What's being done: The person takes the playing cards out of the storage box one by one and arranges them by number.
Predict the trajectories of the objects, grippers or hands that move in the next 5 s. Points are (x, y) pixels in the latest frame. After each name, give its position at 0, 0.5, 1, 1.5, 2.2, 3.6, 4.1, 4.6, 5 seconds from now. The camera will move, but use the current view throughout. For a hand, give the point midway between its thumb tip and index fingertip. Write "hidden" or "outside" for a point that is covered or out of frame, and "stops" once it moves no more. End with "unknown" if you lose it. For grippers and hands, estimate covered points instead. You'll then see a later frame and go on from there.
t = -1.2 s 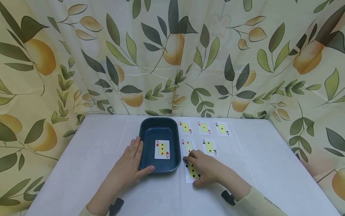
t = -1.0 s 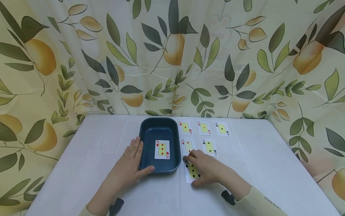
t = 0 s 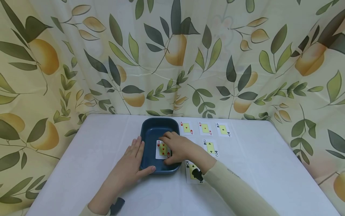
ten of hearts playing card: (163, 149) (163, 150) (163, 154) (163, 156) (162, 150) (159, 155) (161, 155) (170, 145) (188, 146)
right hand: (167, 150) (164, 152) (164, 156) (161, 154) (162, 150) (160, 156) (161, 156) (171, 142) (188, 146)

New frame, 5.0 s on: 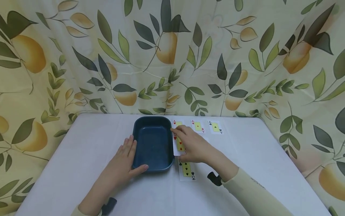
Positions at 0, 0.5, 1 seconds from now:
ten of hearts playing card: (180, 144) (196, 153) (203, 161)
right hand: (180, 143) (197, 154) (205, 160)

